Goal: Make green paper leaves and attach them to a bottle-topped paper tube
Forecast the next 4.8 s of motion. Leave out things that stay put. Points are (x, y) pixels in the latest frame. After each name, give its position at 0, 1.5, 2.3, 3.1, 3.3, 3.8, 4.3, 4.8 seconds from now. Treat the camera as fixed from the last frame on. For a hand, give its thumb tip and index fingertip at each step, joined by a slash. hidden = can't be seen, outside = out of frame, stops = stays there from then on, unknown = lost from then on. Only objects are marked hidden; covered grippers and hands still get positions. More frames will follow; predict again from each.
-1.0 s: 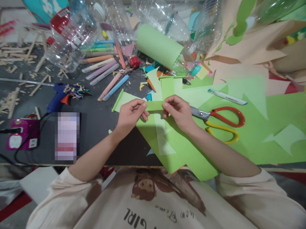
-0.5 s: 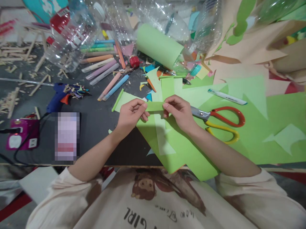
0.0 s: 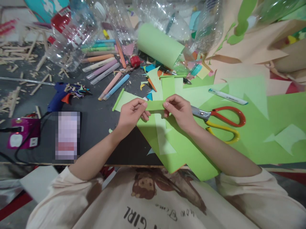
green paper strip: (155, 106) (156, 107) (160, 108) (157, 112) (153, 104) (156, 109) (160, 108) (158, 110)
left hand: (152, 102)/(146, 108) (154, 104)/(147, 111) (157, 112)/(150, 116) (157, 114)/(152, 114) (155, 109)/(148, 109) (157, 115)/(149, 108) (154, 117)/(159, 105) (160, 118)/(153, 122)
right hand: (163, 102)/(165, 107) (164, 102)/(167, 108) (165, 104)/(170, 108) (159, 111)/(160, 117) (153, 117)/(158, 118) (158, 109)/(162, 115) (163, 102)/(167, 109) (162, 103)/(165, 110)

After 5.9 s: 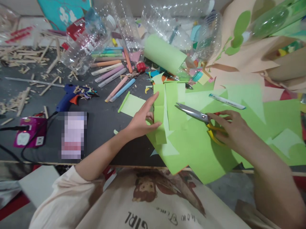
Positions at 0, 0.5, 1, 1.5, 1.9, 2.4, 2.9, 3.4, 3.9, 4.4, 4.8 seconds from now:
green paper strip: (159, 113) (158, 113) (161, 116) (163, 121) (164, 122) (164, 123) (164, 124) (164, 124) (164, 124) (164, 123) (163, 126)
red and yellow handled scissors: (209, 120) (209, 120) (220, 120) (202, 124) (202, 125) (200, 125) (200, 125) (201, 125) (202, 125) stops
left hand: (160, 123)/(159, 93) (158, 122)/(158, 92) (164, 128)/(162, 97) (165, 133)/(167, 101) (163, 134)/(170, 103) (163, 133)/(171, 103) (165, 134)/(171, 104) (166, 134)/(171, 104) (162, 133)/(171, 104) stops
right hand: (218, 130)/(208, 116) (218, 130)/(204, 117) (208, 128)/(214, 122) (192, 131)/(196, 126) (191, 133)/(193, 126) (189, 134)/(192, 127) (190, 134)/(193, 128) (190, 133)/(193, 127) (191, 133)/(192, 128) (193, 133)/(194, 128) (197, 132)/(195, 126)

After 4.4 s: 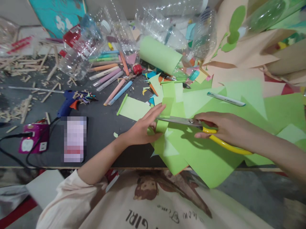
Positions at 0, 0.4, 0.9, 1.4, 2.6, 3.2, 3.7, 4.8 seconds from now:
green paper strip: (162, 125) (161, 127) (157, 117) (155, 117) (168, 111) (155, 105) (154, 113) (157, 118)
small green paper piece: hidden hidden (148, 92) (147, 93) (151, 98) stops
red and yellow handled scissors: (200, 124) (201, 123) (205, 112) (203, 108) stops
left hand: (161, 133)/(166, 104) (160, 133)/(167, 104) (157, 117)/(148, 88) (155, 116)/(147, 90) (151, 110)/(154, 99) (151, 107)/(151, 104) (149, 106)/(152, 104) (155, 115)/(155, 113)
right hand: (191, 133)/(193, 127) (195, 132)/(194, 125) (206, 117)/(201, 111) (156, 119)/(157, 112) (169, 104)/(163, 104) (163, 111)/(156, 102) (157, 116)/(163, 118) (158, 116)/(159, 108)

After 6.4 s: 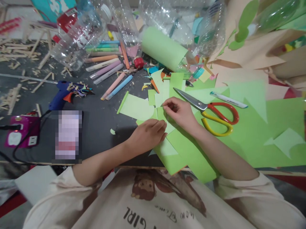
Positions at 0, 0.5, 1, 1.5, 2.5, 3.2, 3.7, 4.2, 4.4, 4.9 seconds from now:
black pen: (189, 83) (189, 83) (189, 81) (189, 87) (189, 109) (185, 115) stops
right hand: (165, 108)/(163, 109) (170, 102)/(168, 103) (190, 84)/(189, 84) unknown

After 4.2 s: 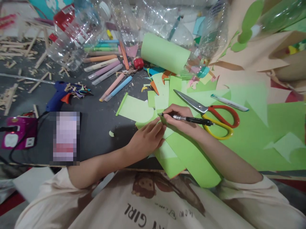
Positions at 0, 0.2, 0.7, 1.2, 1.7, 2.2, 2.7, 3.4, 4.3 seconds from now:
black pen: (185, 118) (185, 119) (184, 120) (183, 121) (184, 121) (188, 118) (193, 117) (191, 115) (195, 114)
right hand: (164, 116)/(165, 119) (164, 117)/(164, 120) (163, 117)/(164, 120) (163, 117)/(163, 121) (165, 116)/(166, 120) (167, 114)/(169, 118) (171, 112)/(173, 117) (169, 113)/(172, 118) (171, 113)/(176, 117)

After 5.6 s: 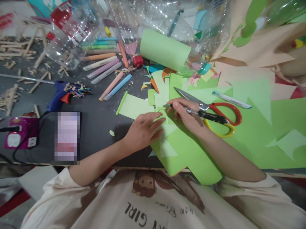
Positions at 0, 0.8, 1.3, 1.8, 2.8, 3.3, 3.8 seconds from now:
small green paper piece: (152, 97) (151, 87) (152, 118) (158, 122) (153, 118) stops
black pen: (198, 113) (180, 132) (193, 116) (185, 116) (172, 115) stops
left hand: (161, 128)/(162, 120) (145, 108)/(149, 93) (158, 127)/(166, 122) (160, 128)/(163, 125) (154, 123)/(158, 119) (155, 124)/(158, 118) (153, 121)/(157, 117)
right hand: (171, 102)/(167, 107) (160, 123)/(155, 122) (173, 103)/(176, 106) (168, 107)/(172, 106) (162, 113)/(162, 104) (161, 112)/(161, 103) (159, 115)/(158, 106)

